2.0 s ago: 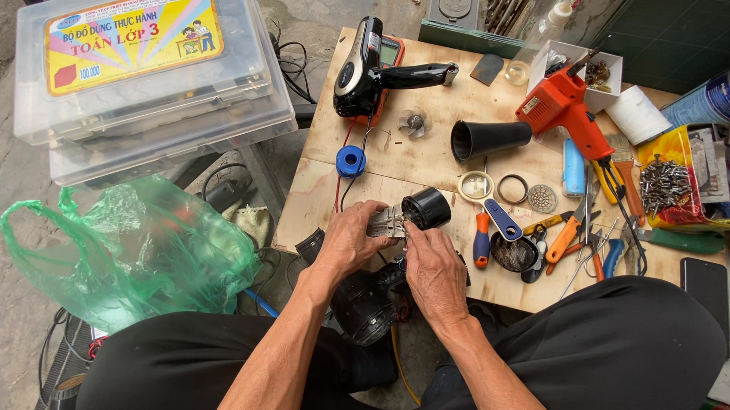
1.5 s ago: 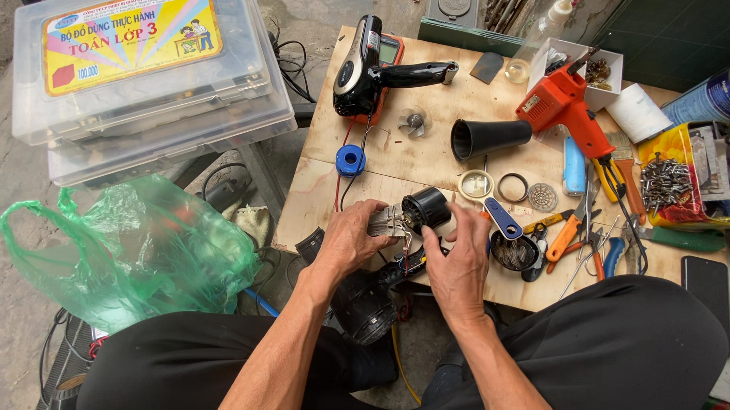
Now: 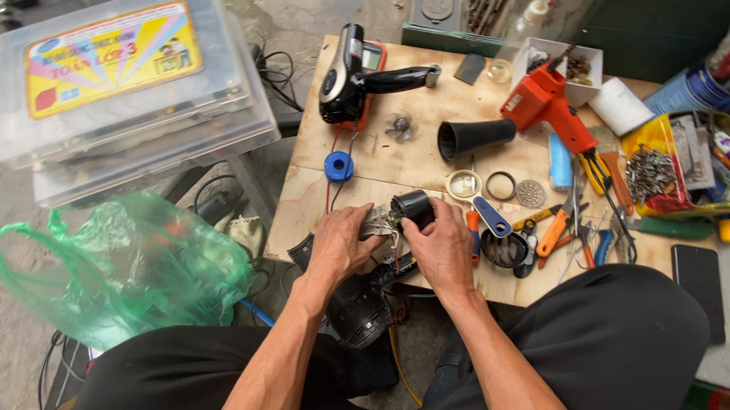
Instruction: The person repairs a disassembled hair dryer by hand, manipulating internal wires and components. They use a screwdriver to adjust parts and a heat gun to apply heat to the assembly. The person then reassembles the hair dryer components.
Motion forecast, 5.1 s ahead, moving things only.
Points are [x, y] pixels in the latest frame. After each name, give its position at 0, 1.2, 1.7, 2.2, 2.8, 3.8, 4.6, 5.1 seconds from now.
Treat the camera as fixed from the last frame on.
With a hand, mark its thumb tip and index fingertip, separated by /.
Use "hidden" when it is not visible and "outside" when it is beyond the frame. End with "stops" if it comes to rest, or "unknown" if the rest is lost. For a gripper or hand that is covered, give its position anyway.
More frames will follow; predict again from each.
left hand: [381, 240]/[372, 206] [373, 241]/[373, 202] [377, 236]/[374, 203] [378, 240]/[372, 204] [382, 239]/[373, 205] [376, 228]/[378, 204] [392, 241]/[389, 210] [387, 240]/[381, 220]

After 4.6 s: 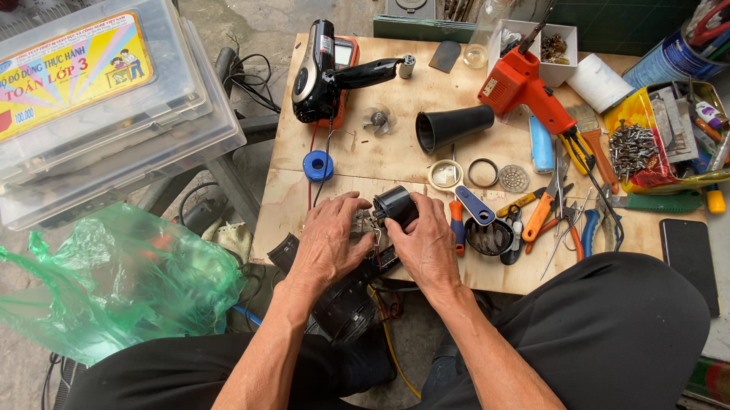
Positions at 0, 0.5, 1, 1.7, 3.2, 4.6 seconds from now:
left hand: [373, 237]/[367, 206] [368, 237]/[360, 216] [373, 239]/[352, 203] [371, 235]/[356, 199] [370, 226]/[368, 219] [363, 243]/[352, 201]

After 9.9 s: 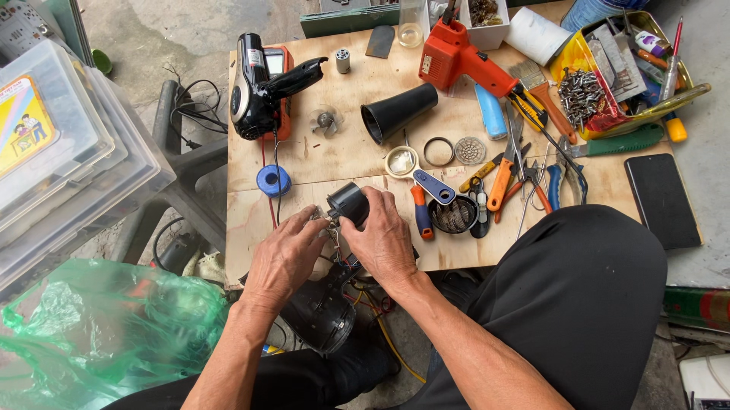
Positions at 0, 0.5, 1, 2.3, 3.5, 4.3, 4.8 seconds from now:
left hand: [324, 239]/[326, 225] [326, 237]/[323, 221] [323, 237]/[313, 222] [319, 240]/[308, 208] [322, 241]/[325, 221] stops

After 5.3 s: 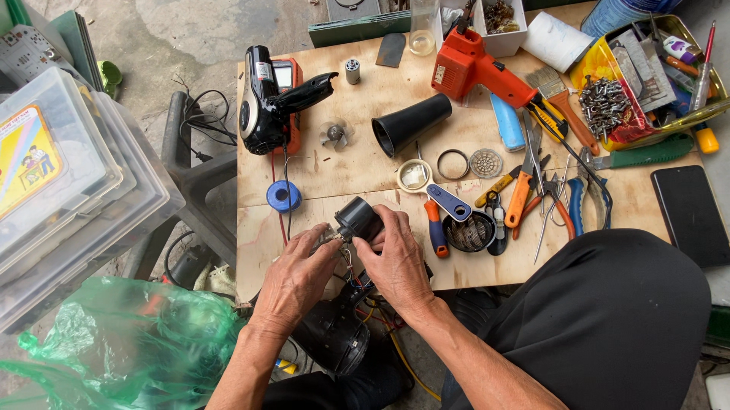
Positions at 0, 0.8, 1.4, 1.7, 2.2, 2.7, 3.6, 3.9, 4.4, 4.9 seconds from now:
magnifying glass with blue handle: [431, 189] [431, 189] [431, 189] [431, 189] [431, 189] [431, 189] [431, 189] [430, 188] [436, 170] [437, 161]
round black grille cap: [469, 231] [469, 231] [469, 231] [469, 231] [469, 231] [469, 231] [469, 231] [478, 232] [484, 256] [480, 254]
left hand: [333, 258]/[339, 245] [332, 258]/[338, 247] [331, 258]/[338, 248] [332, 258]/[336, 248] [333, 258]/[336, 247] [338, 244]/[342, 232] [397, 201]/[403, 179] [358, 233]/[380, 204] [363, 229]/[388, 200] [468, 206]/[445, 188]
right hand: [356, 241]/[372, 209] [356, 240]/[372, 208] [348, 243]/[370, 207] [350, 240]/[372, 209] [353, 239]/[379, 209] [360, 229]/[387, 201] [389, 220]/[395, 215] [356, 218]/[410, 202] [360, 223]/[395, 202] [358, 232]/[384, 205]

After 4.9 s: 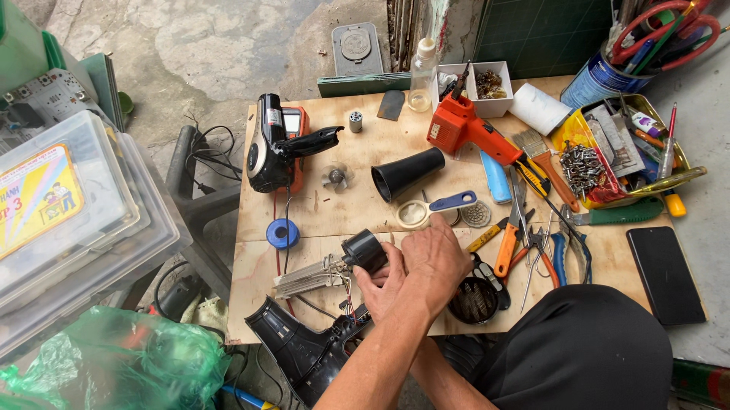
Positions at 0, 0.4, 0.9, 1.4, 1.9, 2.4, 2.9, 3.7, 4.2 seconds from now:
orange and blue screwdriver: hidden [454, 246] [303, 197] [311, 217] [327, 217] [337, 215] [321, 223] [323, 230] [323, 230]
thin black ring: [446, 215] [453, 222] [463, 231] stops
left hand: [462, 253]/[441, 233] [463, 234]/[456, 225] [315, 209]/[307, 196] [318, 227]/[317, 221] [329, 227]/[329, 215] [333, 227]/[337, 216] [325, 230]/[320, 225] [324, 286]/[317, 252] [336, 294]/[326, 260]

